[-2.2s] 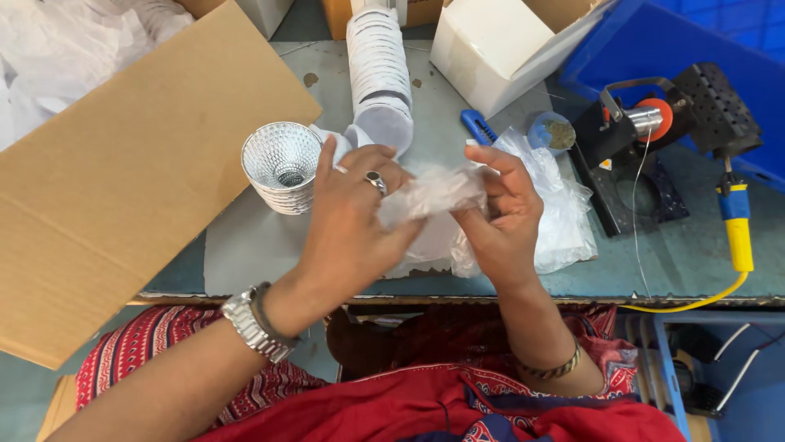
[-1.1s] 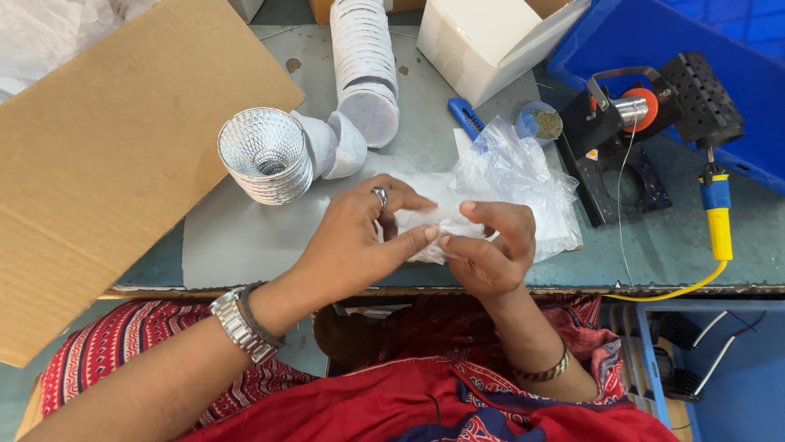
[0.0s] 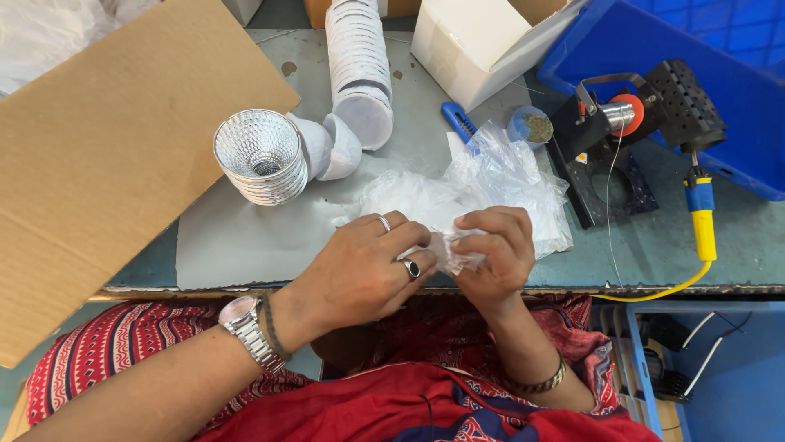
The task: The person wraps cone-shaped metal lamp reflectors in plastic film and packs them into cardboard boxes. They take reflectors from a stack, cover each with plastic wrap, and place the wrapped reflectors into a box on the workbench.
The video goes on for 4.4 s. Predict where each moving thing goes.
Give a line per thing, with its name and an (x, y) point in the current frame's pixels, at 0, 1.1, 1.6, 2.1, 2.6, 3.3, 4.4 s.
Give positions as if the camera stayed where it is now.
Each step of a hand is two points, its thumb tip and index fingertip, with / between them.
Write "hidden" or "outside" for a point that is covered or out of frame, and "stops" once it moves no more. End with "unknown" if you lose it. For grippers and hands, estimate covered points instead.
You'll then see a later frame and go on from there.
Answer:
bunch of clear plastic bags: (423, 215) (410, 207) (415, 210) (414, 210) (411, 213) stops
left hand: (420, 277)/(428, 260) (409, 219)/(395, 242) (407, 212)/(390, 236) (414, 227)/(370, 237) (398, 219)/(373, 225) (392, 218)/(385, 229) (387, 211)/(358, 227)
right hand: (444, 242)/(461, 243) (438, 263)/(431, 250) (432, 223)/(424, 210) (424, 218)/(425, 208) (427, 217)/(428, 214) (423, 223)/(426, 216) (414, 211)/(417, 208)

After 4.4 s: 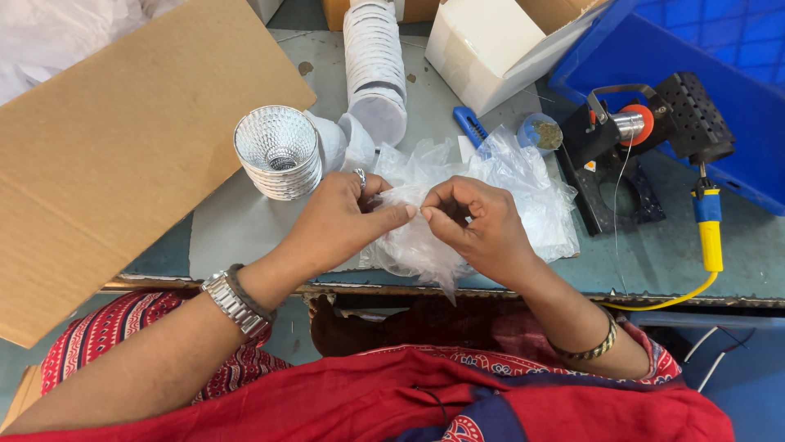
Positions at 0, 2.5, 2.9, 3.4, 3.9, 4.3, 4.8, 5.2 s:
bunch of clear plastic bags: (420, 215) (425, 223) (414, 191) (419, 169) (468, 120) (437, 151) (407, 214) (410, 216)
left hand: (402, 211)/(373, 227) (438, 188)/(427, 183) (418, 165)/(414, 175) (383, 115)/(374, 88) (441, 211)/(429, 176) (389, 184)/(385, 173) (388, 206)/(379, 202) (384, 171)/(368, 191)

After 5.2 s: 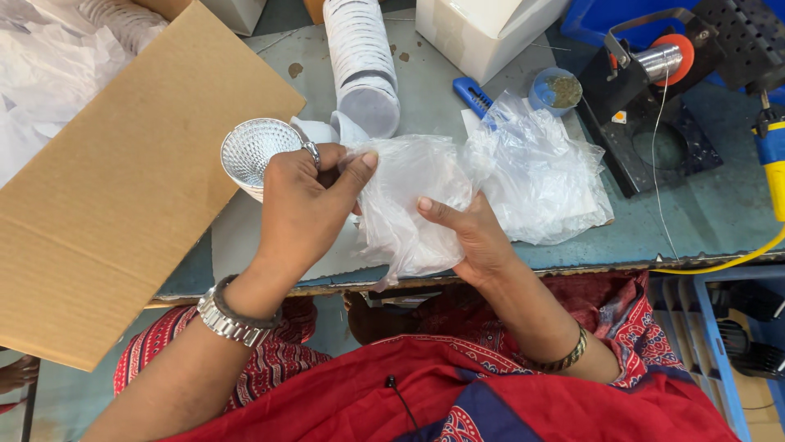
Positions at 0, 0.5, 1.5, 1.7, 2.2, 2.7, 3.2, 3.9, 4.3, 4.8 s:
bunch of clear plastic bags: (411, 203) (393, 238) (396, 224) (395, 230) (403, 218) (392, 210) (373, 182) (374, 186) (340, 186) (336, 169)
left hand: (372, 161)/(362, 184) (394, 158)/(348, 169) (408, 154)/(389, 159) (403, 148)/(383, 156) (395, 141)/(369, 141) (388, 123)/(361, 128) (349, 106)/(330, 119) (356, 88)/(315, 106) (321, 70)/(278, 86) (284, 19)/(246, 23)
right hand: (421, 205)/(420, 164) (438, 190)/(378, 183) (452, 194)/(381, 179) (457, 192)/(385, 173) (464, 188)/(386, 169) (465, 181)/(396, 163) (432, 171)/(401, 157) (451, 171)/(405, 159) (433, 189)/(408, 162) (429, 189)/(414, 161)

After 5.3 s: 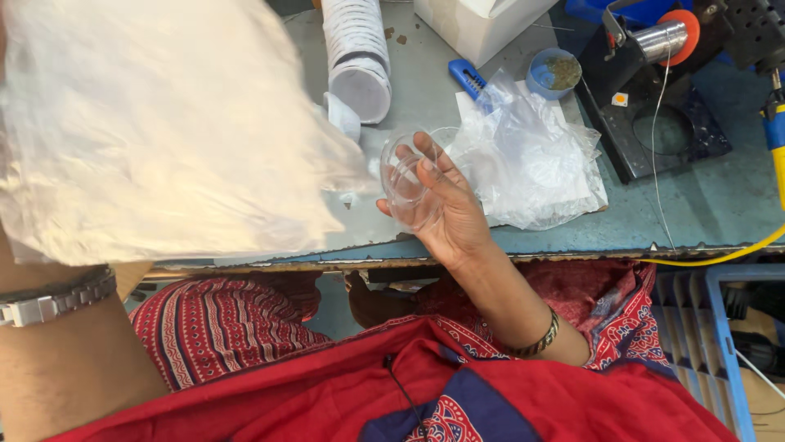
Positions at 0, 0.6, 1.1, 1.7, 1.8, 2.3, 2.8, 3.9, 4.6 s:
bunch of clear plastic bags: (166, 135) outside outside outside outside outside hidden hidden hidden
stack of clear round lenses: (411, 182) (439, 173) (443, 178) (441, 183) (439, 185) (429, 191) (416, 235) (486, 171) (577, 177)
left hand: (75, 22)/(64, 39) outside unknown
right hand: (427, 165)/(419, 139) (450, 160)/(447, 133) (456, 166)/(450, 143) (457, 170)/(451, 146) (455, 171)/(450, 147) (444, 178)/(438, 155) (427, 227)/(417, 192) (476, 159)/(497, 122) (611, 149)/(580, 124)

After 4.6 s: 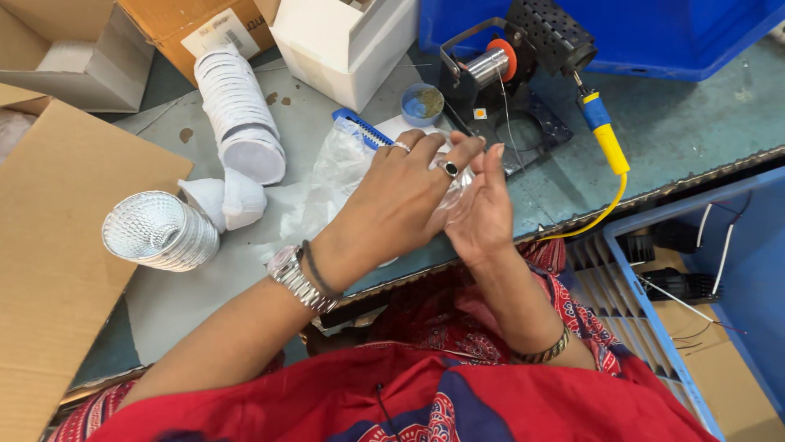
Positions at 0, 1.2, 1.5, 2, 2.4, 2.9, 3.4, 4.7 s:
crumpled clear plastic bag: (334, 184) (368, 223) (361, 223) (331, 205) (312, 209) (313, 219) (306, 162) (295, 121)
stack of clear round lenses: (456, 184) (441, 168) (436, 177) (431, 174) (431, 174) (431, 174) (431, 174) hidden
left hand: (452, 202)/(475, 137) (373, 181)/(346, 189) (368, 180)/(347, 189) (325, 172)/(309, 144) (295, 192)/(307, 175) (309, 197)/(320, 176) (279, 155)/(282, 139) (317, 99)/(323, 82)
right hand: (481, 152)/(454, 136) (434, 156)/(451, 112) (420, 180)/(433, 154) (368, 224)/(384, 171) (342, 183)/(360, 120) (323, 183)/(320, 111) (367, 193)/(374, 145) (402, 86)/(357, 79)

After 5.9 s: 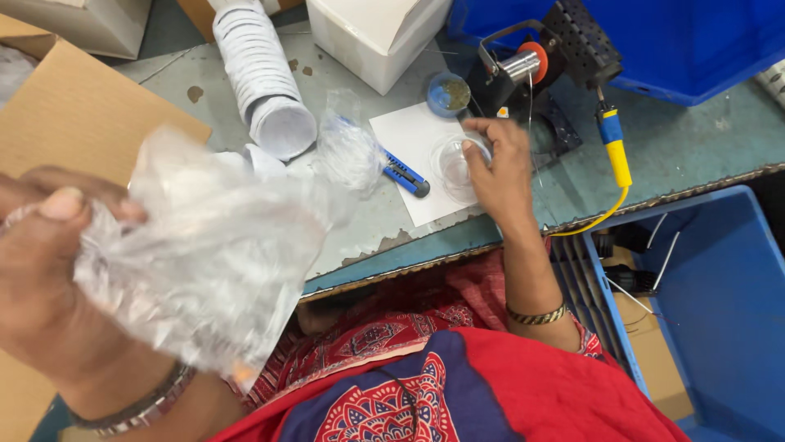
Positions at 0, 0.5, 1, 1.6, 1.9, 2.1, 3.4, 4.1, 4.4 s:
crumpled clear plastic bag: (208, 258) (282, 299) (328, 288) (315, 289) (291, 275) (284, 250) (332, 231) hidden hidden
small clear plastic bag: (350, 150) (336, 161) (375, 175) (362, 244) (371, 236) (403, 217) (342, 195) hidden hidden
left hand: (97, 205)/(70, 245) (291, 243)/(253, 230) (356, 214)/(326, 190) (380, 184)/(378, 187) (372, 175)/(359, 173) (345, 139)/(330, 135) (307, 233)/(288, 218) outside outside
right hand: (467, 141)/(471, 120) (338, 171)/(341, 89) (375, 165)/(378, 117) (418, 148)/(365, 137) (411, 155)/(339, 157) (405, 169)/(357, 165) (351, 199)/(352, 192) outside outside

